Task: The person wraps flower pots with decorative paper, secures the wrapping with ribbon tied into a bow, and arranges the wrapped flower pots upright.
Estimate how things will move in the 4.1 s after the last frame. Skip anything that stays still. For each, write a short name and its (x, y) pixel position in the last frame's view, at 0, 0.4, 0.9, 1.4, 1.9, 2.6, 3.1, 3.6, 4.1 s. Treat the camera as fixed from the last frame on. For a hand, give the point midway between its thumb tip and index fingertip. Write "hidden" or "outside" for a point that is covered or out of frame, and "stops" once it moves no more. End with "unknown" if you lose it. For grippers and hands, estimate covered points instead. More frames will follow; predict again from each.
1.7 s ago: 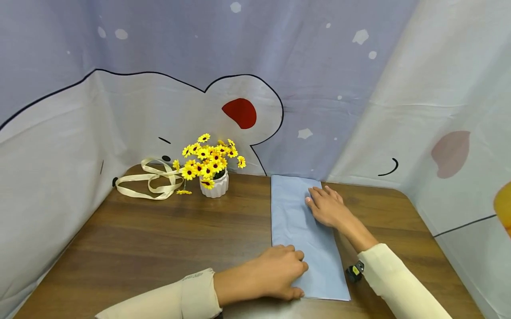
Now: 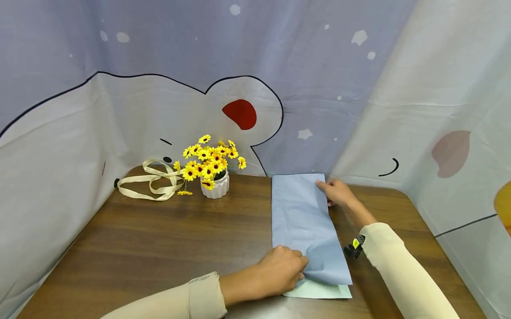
blue and mint wrapping paper: (305, 230) (306, 230) (306, 228) (303, 227) (274, 225) (275, 234) (282, 235) stops
left hand: (299, 272) (296, 270) (291, 270) (282, 262) (255, 263) (239, 211) (242, 233) (240, 233) (241, 229)
right hand: (318, 187) (320, 193) (322, 206) (318, 207) (314, 206) (318, 212) (325, 214) stops

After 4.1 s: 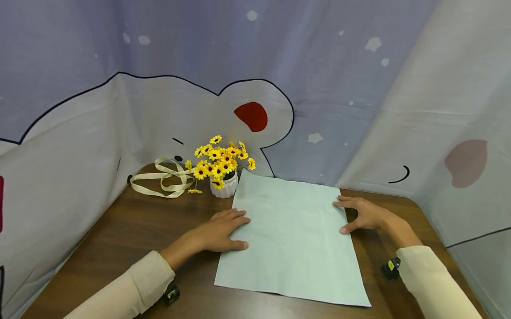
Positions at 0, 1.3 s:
left hand: (249, 229) (222, 179)
right hand: (334, 216) (320, 281)

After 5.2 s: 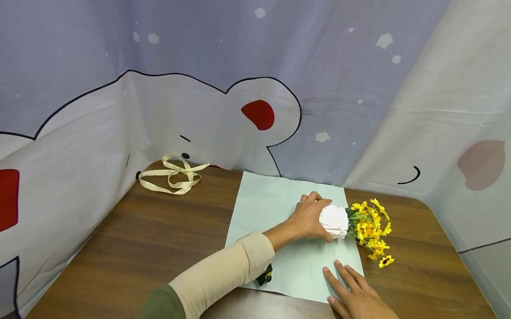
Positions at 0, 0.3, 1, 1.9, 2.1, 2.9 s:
blue and mint wrapping paper: (295, 246) (295, 246) (294, 235) (294, 235) (294, 234) hidden
white pot of yellow flowers: (350, 223) (348, 222) (346, 223) (336, 223) (335, 223) hidden
left hand: (330, 218) (325, 210) (239, 215) (240, 213) (243, 210) unknown
right hand: (323, 282) (323, 281) (325, 280) (326, 218) (326, 219) unknown

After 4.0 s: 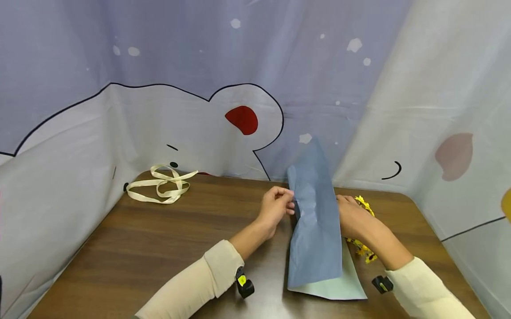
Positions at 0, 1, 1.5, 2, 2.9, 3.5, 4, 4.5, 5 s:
blue and mint wrapping paper: (317, 229) (318, 225) (323, 223) (323, 223) (329, 231) (327, 228) (327, 216) (327, 209) (317, 212)
white pot of yellow flowers: (360, 206) hidden hidden (362, 224) (362, 224) (364, 214) (351, 197) (334, 185) (321, 181)
left hand: (296, 195) (304, 210) (305, 210) (304, 210) (310, 210) (314, 209) (314, 209) (312, 214) (309, 214)

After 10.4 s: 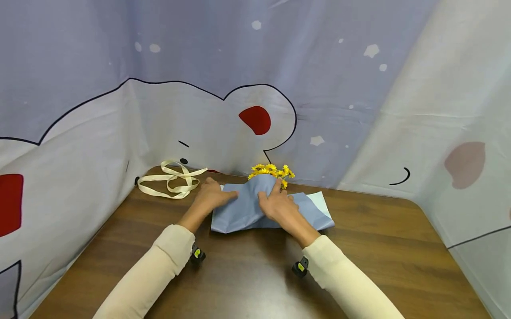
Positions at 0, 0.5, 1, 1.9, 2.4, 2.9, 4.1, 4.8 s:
left hand: (230, 189) (234, 194) (233, 199) (237, 193) (238, 183) (238, 188) (246, 178) (248, 174)
right hand: (273, 185) (271, 190) (263, 193) (264, 194) (262, 194) (262, 194) (263, 193) (265, 190)

